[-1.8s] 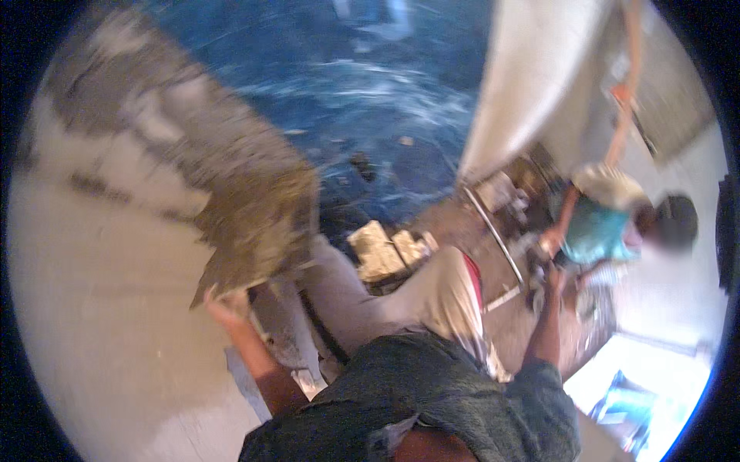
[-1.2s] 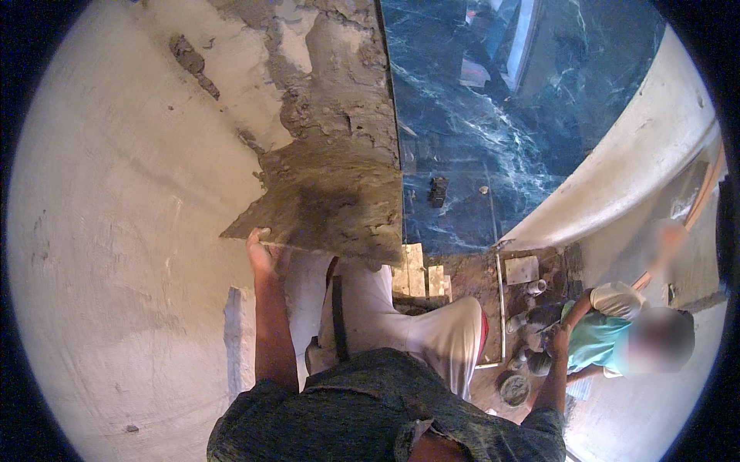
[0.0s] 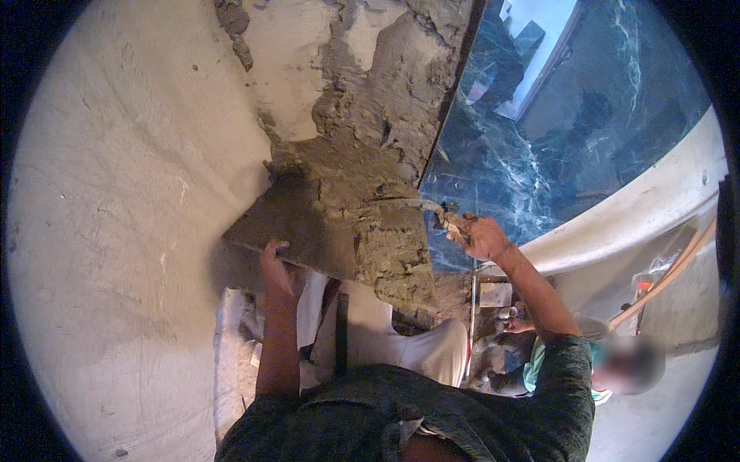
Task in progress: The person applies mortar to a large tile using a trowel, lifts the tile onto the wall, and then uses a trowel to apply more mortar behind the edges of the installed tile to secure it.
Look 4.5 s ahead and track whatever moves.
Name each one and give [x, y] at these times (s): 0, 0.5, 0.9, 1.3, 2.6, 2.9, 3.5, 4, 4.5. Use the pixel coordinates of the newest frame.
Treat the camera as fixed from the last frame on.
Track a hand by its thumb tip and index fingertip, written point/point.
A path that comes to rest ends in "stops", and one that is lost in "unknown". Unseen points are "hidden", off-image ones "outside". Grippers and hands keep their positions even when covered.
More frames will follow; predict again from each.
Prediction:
mortar-covered flat tile board: [341, 243] [340, 231] [335, 232] [334, 228] [331, 224] [336, 221] [336, 229] [334, 233] [338, 236]
pointed trowel with wooden handle: [416, 206] [409, 184] [405, 182] [374, 158] [327, 70] [334, 55] [364, 75] [446, 287] [404, 222]
left hand: [275, 239]/[286, 239] [277, 242]/[288, 244] [286, 248]/[295, 247] [288, 249]/[296, 248] [290, 238]/[301, 225] [293, 236]/[305, 231] [294, 241]/[302, 236] [291, 242]/[296, 248] [292, 243]/[298, 248]
right hand: [452, 238]/[449, 218] [441, 215]/[438, 199] [440, 207]/[433, 188] [406, 174]/[399, 148] [354, 82]/[364, 63] [388, 90]/[402, 67] [418, 121]/[432, 103] [498, 317]/[491, 291] [454, 253]/[447, 230]

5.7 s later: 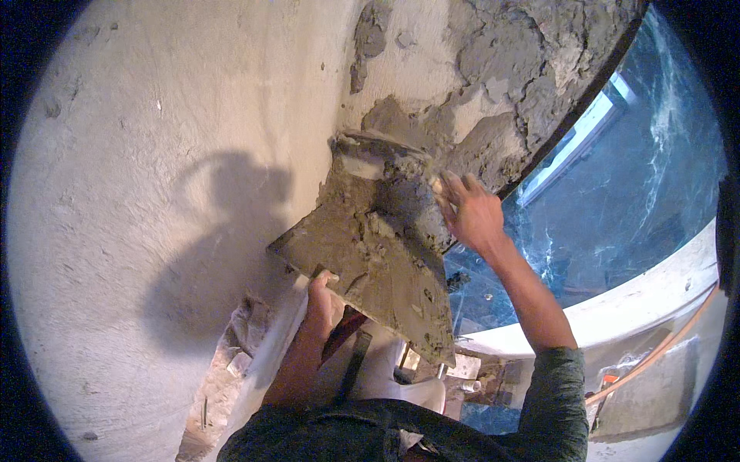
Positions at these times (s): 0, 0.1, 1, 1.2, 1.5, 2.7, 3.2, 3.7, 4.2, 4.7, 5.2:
pointed trowel with wooden handle: [402, 150] [400, 143] [410, 237] [404, 234] [395, 217] [405, 170] [419, 100] [408, 167] [399, 113] [440, 87] [417, 263]
left hand: [327, 273]/[333, 270] [330, 271]/[337, 267] [333, 278]/[336, 278] [330, 282]/[332, 279] [330, 285]/[334, 278] [331, 274]/[338, 283] [328, 272]/[336, 279] [336, 275]/[342, 279] [328, 271]/[337, 277] [334, 269]/[344, 275] [330, 277]/[338, 286]
right hand: [444, 200]/[449, 176] [432, 181]/[443, 164] [437, 274]/[445, 263] [426, 266]/[435, 262] [419, 249]/[426, 249] [434, 209]/[448, 198] [453, 132]/[468, 120] [441, 201]/[450, 190] [426, 147]/[444, 144] [477, 124]/[495, 114] [453, 299]/[453, 284]

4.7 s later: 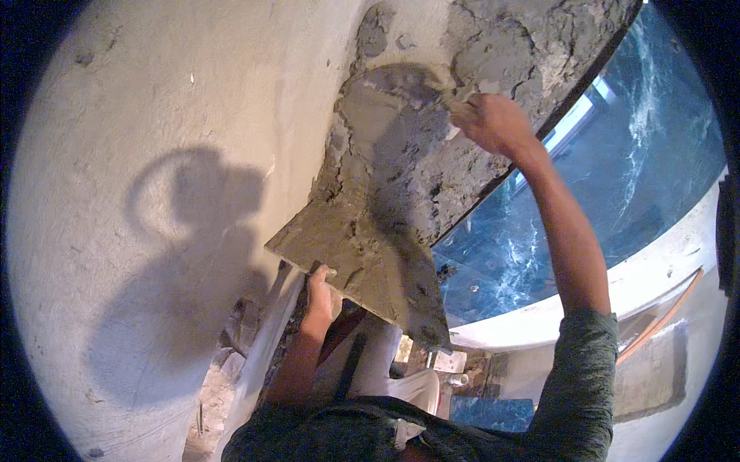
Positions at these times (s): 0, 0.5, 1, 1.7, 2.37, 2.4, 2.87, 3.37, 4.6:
pointed trowel with wooden handle: [422, 83] [401, 253] [366, 220] [361, 196] [374, 115] [373, 108] [413, 56] [345, 207] [378, 99]
right hand: [457, 118]/[473, 108] [438, 285]/[437, 271] [392, 252]/[394, 246] [388, 231]/[388, 208] [398, 156]/[413, 147] [398, 150]/[414, 141] [439, 120]/[457, 111] [366, 235]/[372, 232] [404, 135]/[421, 127]

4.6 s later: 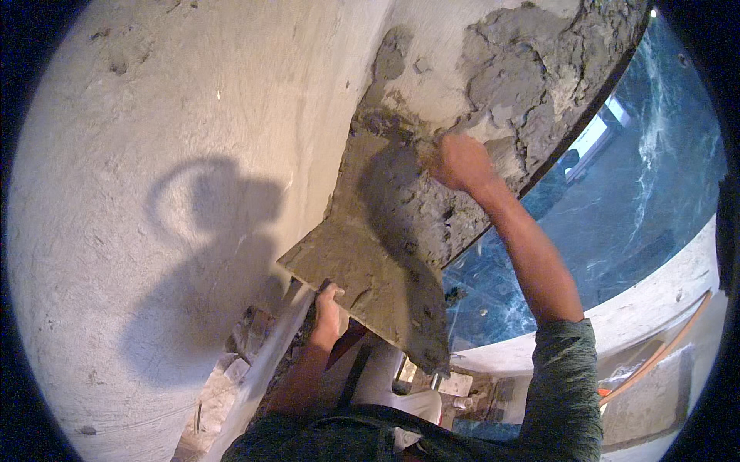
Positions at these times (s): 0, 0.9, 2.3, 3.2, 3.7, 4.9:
mortar-covered flat tile board: [370, 286] [376, 286] [369, 295] [367, 298] [364, 300] [370, 296]
pointed trowel with wooden handle: [407, 125] [469, 45] [437, 299] [423, 256] [441, 243] [464, 132]
left hand: [332, 282]/[339, 287] [334, 281]/[339, 286] [329, 291]/[331, 288] [327, 299]/[331, 303] [324, 306]/[328, 302] [333, 301]/[342, 285]
right hand: [430, 161]/[446, 154] [490, 96]/[502, 89] [467, 334]/[467, 315] [442, 285]/[447, 276] [458, 276]/[466, 263] [485, 179]/[494, 162]

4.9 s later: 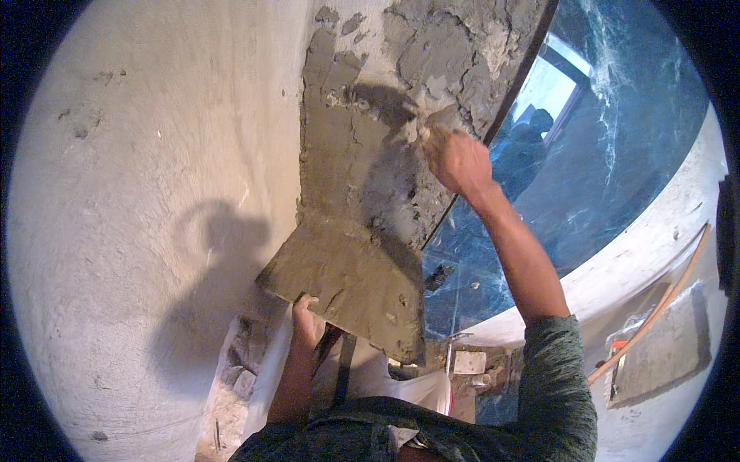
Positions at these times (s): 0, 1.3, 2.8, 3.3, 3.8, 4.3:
pointed trowel with wooden handle: [402, 111] [390, 236] [406, 183] [460, 119] [497, 81] [437, 206]
left hand: [315, 297]/[321, 281] [313, 298]/[321, 288] [307, 309]/[314, 299] [311, 308]/[318, 295] [304, 308]/[309, 301] [309, 306]/[312, 301]
right hand: [432, 151]/[439, 133] [436, 260]/[443, 249] [445, 228]/[449, 205] [499, 150]/[507, 137] [540, 137]/[548, 122] [471, 230]/[472, 219]

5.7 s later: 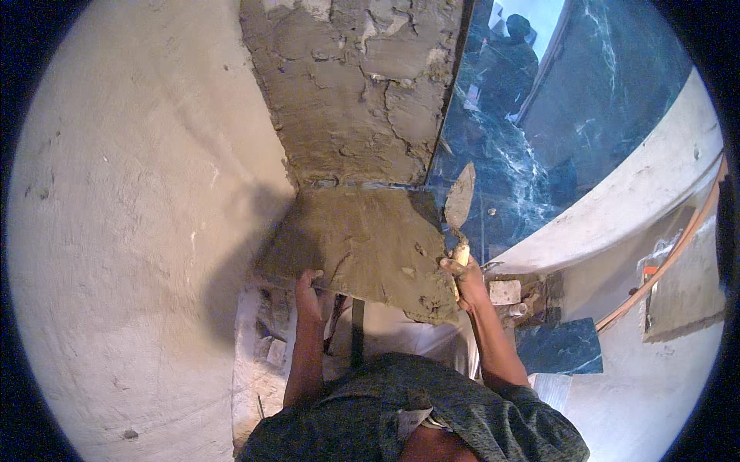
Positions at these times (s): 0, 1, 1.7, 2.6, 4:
mortar-covered flat tile board: [361, 248] [470, 262] [498, 293] [501, 350] hidden
pointed trowel with wooden handle: [459, 214] [545, 312] [515, 371] [497, 414] [483, 191]
left hand: [316, 272]/[322, 271] [428, 235]/[434, 233] [499, 264]/[500, 272] [515, 321]/[512, 329] [314, 90]/[300, 83]
right hand: [444, 263]/[451, 256] [504, 329]/[508, 327] [489, 363]/[492, 367] [481, 404]/[481, 405] [483, 224]/[486, 220]

